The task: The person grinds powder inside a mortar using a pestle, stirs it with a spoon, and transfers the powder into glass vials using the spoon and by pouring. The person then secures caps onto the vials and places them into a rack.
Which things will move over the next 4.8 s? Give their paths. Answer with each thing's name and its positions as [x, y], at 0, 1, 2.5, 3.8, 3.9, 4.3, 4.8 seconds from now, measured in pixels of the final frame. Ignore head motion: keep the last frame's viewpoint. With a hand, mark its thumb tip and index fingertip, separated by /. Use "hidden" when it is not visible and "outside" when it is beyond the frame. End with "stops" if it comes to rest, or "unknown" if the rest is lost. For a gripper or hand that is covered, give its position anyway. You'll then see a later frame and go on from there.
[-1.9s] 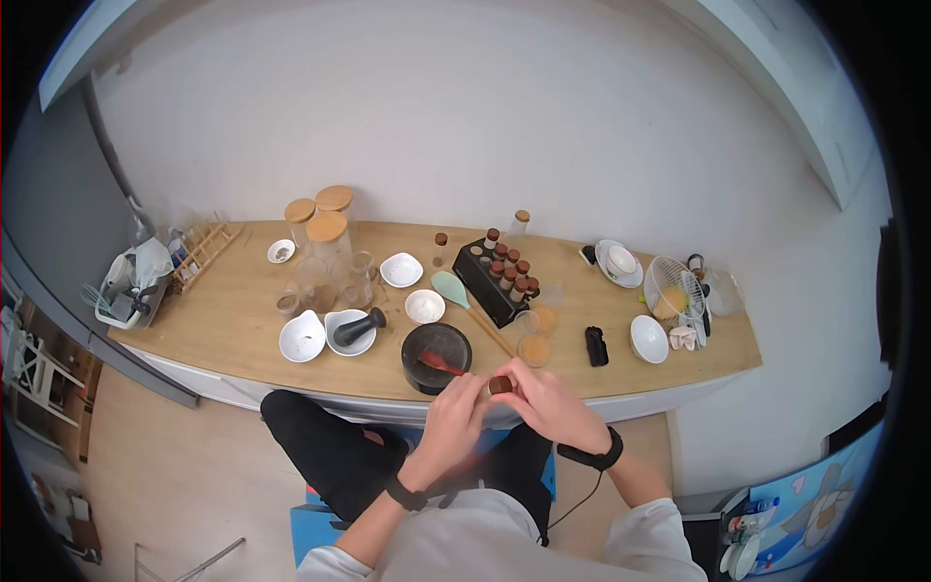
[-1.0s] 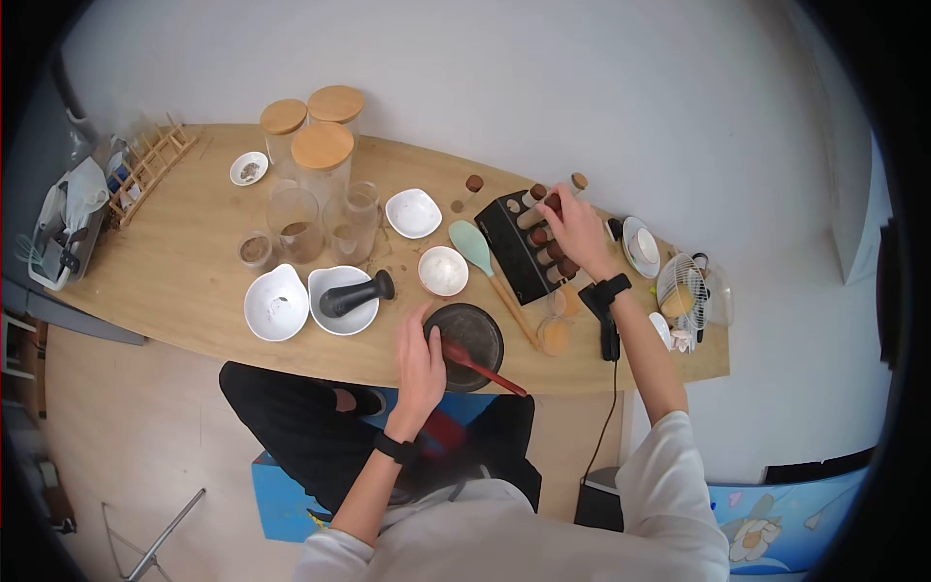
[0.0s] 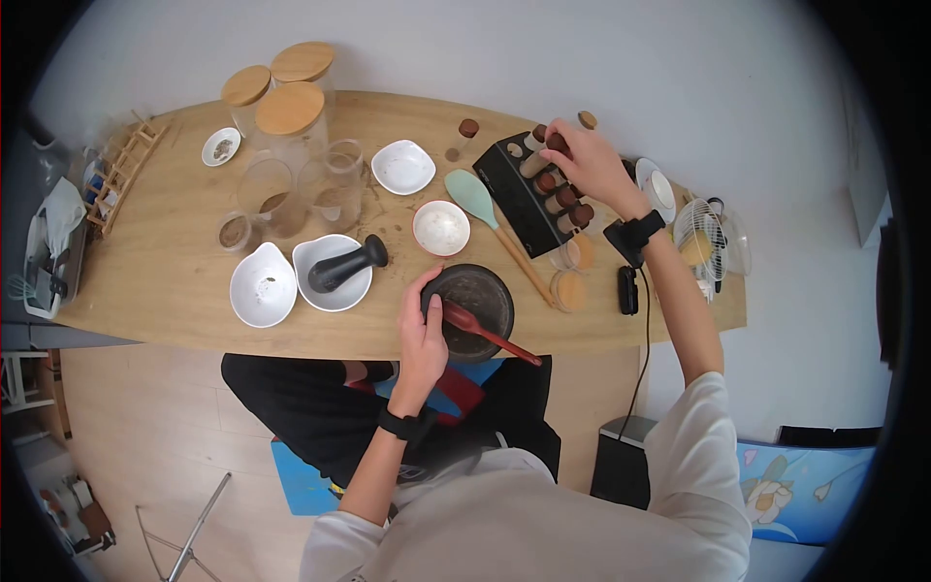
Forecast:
glass vial of brown powder: [567, 223] [567, 223] [585, 219] [471, 447] [470, 446] [452, 427] [451, 425]
brown vial cap: [582, 214] [582, 214] [614, 208] [500, 455] [497, 463] [482, 437] [483, 426]
left hand: [436, 297]/[437, 272] [436, 297]/[437, 274] [446, 322]/[429, 287] [500, 445]/[500, 427] [495, 440]/[494, 423] [482, 421]/[476, 408] [482, 413]/[473, 398]
right hand: [545, 151]/[553, 141] [532, 163]/[536, 150] [595, 207]/[605, 209] [495, 476]/[501, 468] [495, 472]/[493, 461] [488, 459]/[489, 430] [490, 459]/[475, 436]

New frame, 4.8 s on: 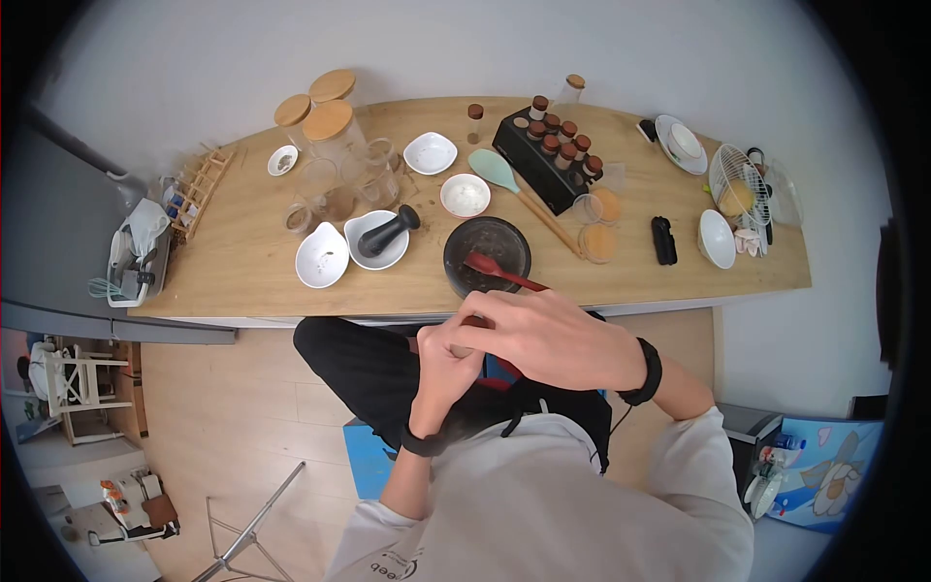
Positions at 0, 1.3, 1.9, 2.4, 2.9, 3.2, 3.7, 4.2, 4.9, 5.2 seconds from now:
glass vial of brown powder: [461, 343] [409, 216] [426, 141] [416, 149] [424, 156] [422, 153] [422, 153] [420, 144] stops
brown vial cap: [473, 326] [534, 245] stops
left hand: [493, 337]/[485, 323] [431, 225]/[418, 207] [416, 150]/[426, 134] [405, 153]/[412, 144] [410, 159]/[420, 140] [414, 151]/[418, 141] [414, 150]/[422, 143] [415, 149]/[418, 134] [415, 143]/[415, 130] [419, 139]/[418, 123]
right hand: [484, 363]/[467, 337] [530, 254]/[535, 237] [536, 260]/[540, 229] [536, 260]/[538, 231] stops

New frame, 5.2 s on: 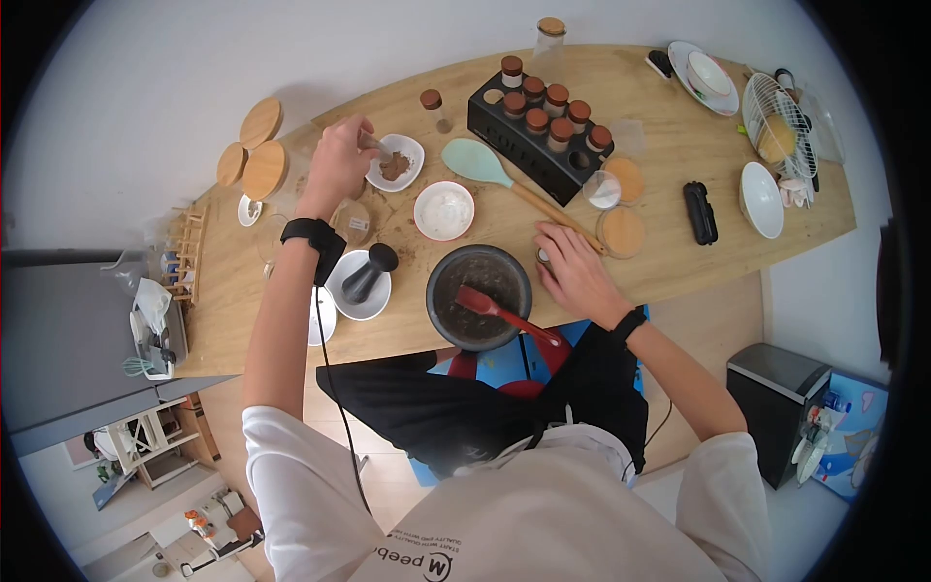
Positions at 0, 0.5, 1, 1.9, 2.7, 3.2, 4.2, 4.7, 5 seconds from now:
glass vial of brown powder: [377, 150] [380, 144] [381, 144] [383, 139] [391, 149] [385, 153] [382, 177] stops
small red spatula spoon: [500, 311] [500, 311] [500, 311] [500, 311] [500, 311] [500, 311] [492, 307] [429, 153] [420, 156]
left hand: [373, 152]/[367, 133] [380, 143]/[367, 116] [384, 139]/[373, 115] [386, 136]/[371, 119] [396, 151]/[384, 128] [387, 155]/[377, 137] [376, 189]/[368, 174] [372, 193]/[369, 179] [372, 194]/[366, 181]
right hand: [545, 267]/[540, 242] [544, 267]/[540, 243] [545, 267]/[541, 243] [544, 267]/[540, 244] [544, 267]/[540, 244] [541, 268]/[538, 242] [528, 329]/[536, 315] [465, 170]/[467, 167] [445, 166]/[452, 165]

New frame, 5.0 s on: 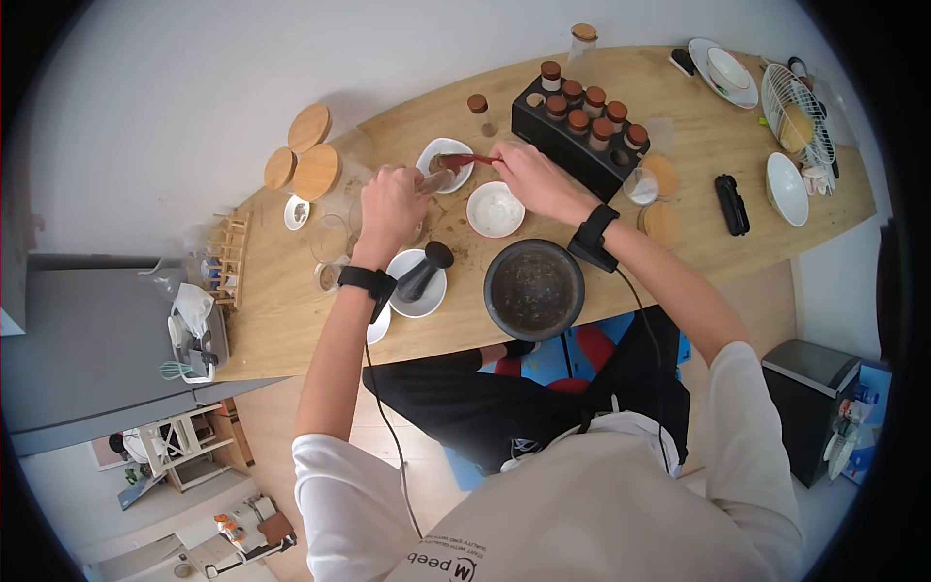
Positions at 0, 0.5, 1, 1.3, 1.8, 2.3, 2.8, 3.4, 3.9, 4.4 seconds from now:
glass vial of brown powder: [435, 182] [436, 182] [429, 168] [434, 170] [430, 173] [438, 167] [440, 167] [432, 159] [413, 152] [421, 165]
small red spatula spoon: [468, 159] [466, 165] [470, 171] [468, 163] [473, 153] [477, 162] [479, 156] [489, 163] [472, 163] [472, 165]
left hand: [424, 195]/[418, 183] [424, 197]/[417, 185] [418, 184]/[414, 167] [424, 181]/[421, 164] [425, 178]/[413, 155] [435, 167]/[412, 146] [438, 157]/[425, 139] [431, 148]/[414, 126] [406, 140]/[383, 130] [428, 173]/[410, 157]
right hand: [494, 167]/[500, 167] [498, 173]/[497, 167] [499, 169]/[497, 168] [498, 165]/[491, 161] [501, 162]/[496, 158] [506, 169]/[499, 159] [514, 168]/[503, 156] [522, 168]/[514, 162] [504, 163]/[494, 168] [503, 164]/[493, 166]

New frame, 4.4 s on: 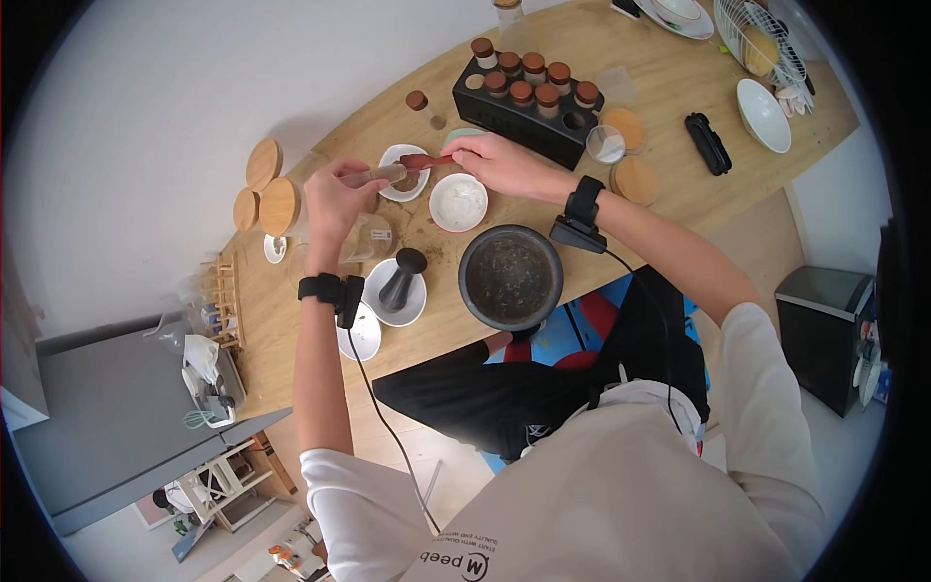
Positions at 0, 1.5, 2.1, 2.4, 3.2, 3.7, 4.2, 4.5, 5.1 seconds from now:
glass vial of brown powder: [374, 176] [341, 163] [340, 163] [345, 163] [383, 166] [392, 176] [391, 174] [391, 167] [382, 163]
small red spatula spoon: [428, 162] [419, 157] [420, 157] [421, 157] [442, 156] [451, 157] [448, 159] stops
left hand: [382, 182]/[362, 170] [362, 167]/[351, 152] [347, 155]/[341, 148] [358, 160]/[350, 151] [368, 181]/[371, 171] [374, 182]/[377, 182] [371, 182]/[376, 180] [370, 176]/[375, 171] [357, 177]/[366, 155]
right hand: [453, 155]/[445, 159] [452, 157]/[444, 155] [452, 154]/[442, 150] [454, 154]/[444, 151] [470, 157]/[462, 151] [480, 159]/[471, 153] [478, 159]/[469, 154] [477, 158]/[468, 153] [471, 155]/[463, 155]

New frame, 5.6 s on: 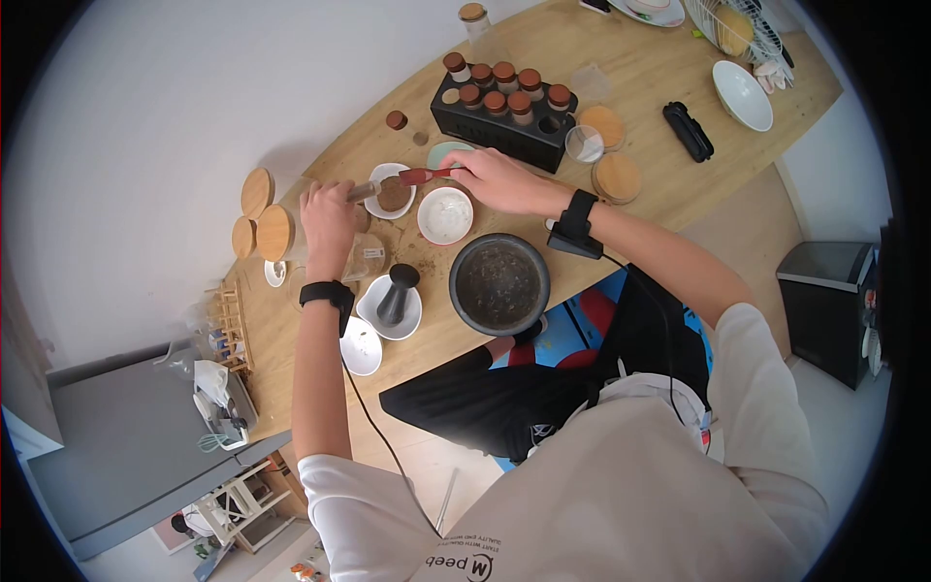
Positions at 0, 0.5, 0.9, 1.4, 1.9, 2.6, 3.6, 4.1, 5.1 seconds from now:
small red spatula spoon: [426, 175] [424, 177] [425, 175] [421, 173] [419, 181] [402, 206] [393, 198] stops
left hand: [346, 202]/[351, 189] [355, 196]/[358, 193] [356, 190]/[363, 182] [354, 190]/[365, 179] [358, 188]/[357, 172] [350, 164]/[334, 167] [351, 159]/[333, 166] [351, 156]/[333, 167] [330, 166]/[321, 183]
right hand: [453, 171]/[445, 171] [452, 172]/[444, 171] [451, 171]/[443, 171] [449, 169]/[443, 170] [445, 173]/[437, 175] [428, 187]/[418, 190] [419, 188]/[408, 183] stops

